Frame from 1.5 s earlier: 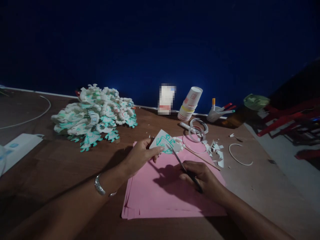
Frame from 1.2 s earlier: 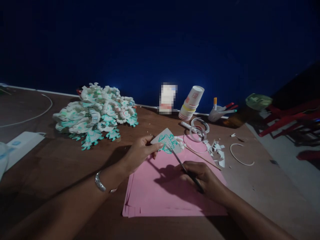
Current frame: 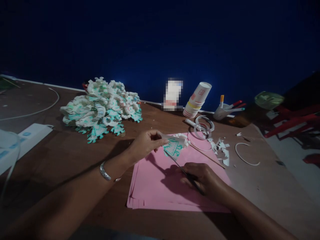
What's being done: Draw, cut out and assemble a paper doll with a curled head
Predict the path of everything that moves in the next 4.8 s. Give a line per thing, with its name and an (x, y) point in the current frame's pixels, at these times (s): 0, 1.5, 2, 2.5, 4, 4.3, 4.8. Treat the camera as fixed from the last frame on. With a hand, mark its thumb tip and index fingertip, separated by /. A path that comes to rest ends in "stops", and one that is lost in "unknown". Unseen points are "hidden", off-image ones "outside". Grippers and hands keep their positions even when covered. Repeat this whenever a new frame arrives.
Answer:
black-handled scissors: (182, 170) (188, 160) (188, 161) (188, 159) (187, 159) (192, 158) (191, 154)
folded white paper with green drawing: (173, 147) (177, 143) (174, 149) (174, 154) (174, 152) (173, 150) (162, 132)
left hand: (169, 142)/(164, 143) (176, 150)/(173, 151) (178, 149)/(172, 157) (178, 152)/(172, 161) (178, 153)/(175, 159) (177, 150)/(175, 154) (164, 135)/(160, 136)
right hand: (179, 183)/(187, 184) (185, 173)/(189, 175) (184, 170)/(186, 174) (183, 169)/(188, 176) (183, 170)/(181, 171) (186, 163)/(185, 166) (188, 157)/(185, 156)

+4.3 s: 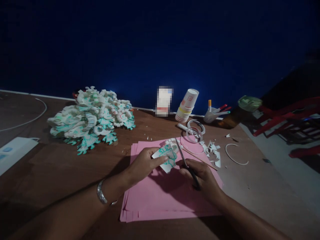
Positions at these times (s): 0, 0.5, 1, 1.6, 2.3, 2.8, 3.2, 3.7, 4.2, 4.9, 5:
black-handled scissors: (185, 163) (184, 159) (164, 159) (173, 166) (190, 149) (185, 150) (173, 167) (173, 166) stops
folded white paper with green drawing: (166, 157) (155, 139) (152, 138) (155, 139) (162, 146) (163, 147) (156, 140) (157, 145) (158, 145) (159, 147) (161, 149)
left hand: (169, 157)/(169, 161) (156, 142)/(153, 143) (154, 140)/(150, 144) (156, 143)/(152, 146) (162, 149)/(159, 146) (166, 152)/(162, 159) (160, 147)/(158, 152) (164, 150)/(161, 154) (163, 150)/(161, 154) (161, 148)/(159, 152) (163, 150)/(161, 154)
right hand: (179, 169)/(179, 172) (182, 163)/(179, 162) (171, 160)/(169, 162) (183, 169)/(177, 168) (179, 154)/(182, 153) (175, 155)/(178, 154) (163, 178)/(171, 177) (165, 177)/(171, 177) (165, 176)/(173, 178) (165, 178)/(171, 176) (165, 177)/(171, 176)

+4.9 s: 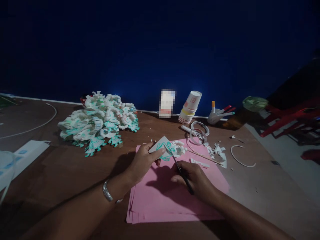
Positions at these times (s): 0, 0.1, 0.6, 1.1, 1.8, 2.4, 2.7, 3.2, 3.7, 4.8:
black-handled scissors: (178, 167) (179, 166) (180, 167) (182, 165) (182, 166) (183, 167) (183, 167) (182, 170) (182, 169) (183, 171)
folded white paper with green drawing: (163, 149) (165, 150) (168, 153) (169, 161) (170, 164) (173, 167) (173, 167) (171, 167) (171, 167) (178, 166)
left hand: (166, 149)/(163, 153) (167, 151)/(166, 156) (171, 154)/(169, 160) (175, 159)/(170, 168) (173, 157)/(170, 165) (174, 160)/(172, 169) (174, 158)/(172, 170) (172, 157)/(171, 168) (172, 157)/(171, 168) (170, 157)/(166, 166)
right hand: (169, 179)/(176, 178) (170, 178)/(176, 177) (172, 178)/(181, 178) (173, 176)/(178, 176) (173, 179)/(179, 177) (177, 177)/(176, 178) (178, 175)/(177, 178) (179, 177)/(183, 181) (180, 176)/(184, 181) (180, 179)/(184, 181)

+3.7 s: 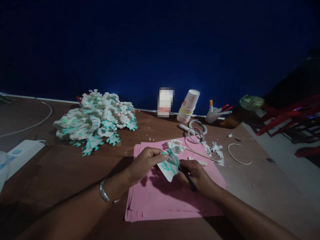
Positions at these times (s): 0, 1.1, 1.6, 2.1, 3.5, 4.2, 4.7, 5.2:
black-handled scissors: (180, 167) (182, 170) (183, 172) hidden (178, 164) (181, 160) (183, 156) (175, 167)
folded white paper with green drawing: (169, 165) (176, 164) (179, 162) (178, 162) (159, 154) (164, 157) (167, 155) (156, 144)
left hand: (170, 156)/(169, 166) (168, 156)/(165, 165) (171, 157)/(163, 168) (170, 157)/(165, 167) (161, 147)/(158, 151) (168, 154)/(165, 159) (172, 157)/(169, 162) (161, 145)/(160, 150)

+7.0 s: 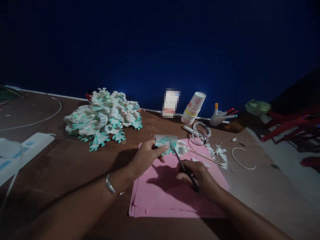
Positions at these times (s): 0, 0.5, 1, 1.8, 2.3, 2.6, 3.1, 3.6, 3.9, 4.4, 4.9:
folded white paper with green drawing: (166, 143) (170, 142) (171, 143) (173, 147) (172, 149) (171, 149) (171, 153) (172, 153) (171, 154) (173, 152) (173, 160)
left hand: (169, 146)/(166, 150) (170, 149)/(164, 154) (170, 148)/(165, 153) (172, 153)/(170, 158) (173, 152)/(170, 159) (171, 151)/(169, 155) (175, 155)/(171, 161) (174, 153)/(170, 159) (172, 151)/(167, 159) (175, 153)/(173, 156) (179, 158)/(176, 163)

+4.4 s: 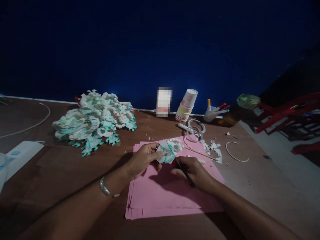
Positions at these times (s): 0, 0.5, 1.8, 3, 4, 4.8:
black-handled scissors: (178, 163) (178, 164) (180, 167) (180, 165) (179, 164) (198, 145)
folded white paper with green drawing: (166, 152) (167, 160) (171, 162) (171, 161) (166, 161) (162, 156)
left hand: (168, 153)/(167, 155) (172, 157)/(171, 162) (168, 154)/(165, 160) (167, 153)/(166, 160) (165, 151)/(161, 159) (163, 149)/(161, 155)
right hand: (170, 172)/(176, 173) (171, 171)/(175, 174) (174, 174)/(175, 174) (175, 172)/(177, 175) (172, 171)/(181, 177) (187, 150)/(187, 153)

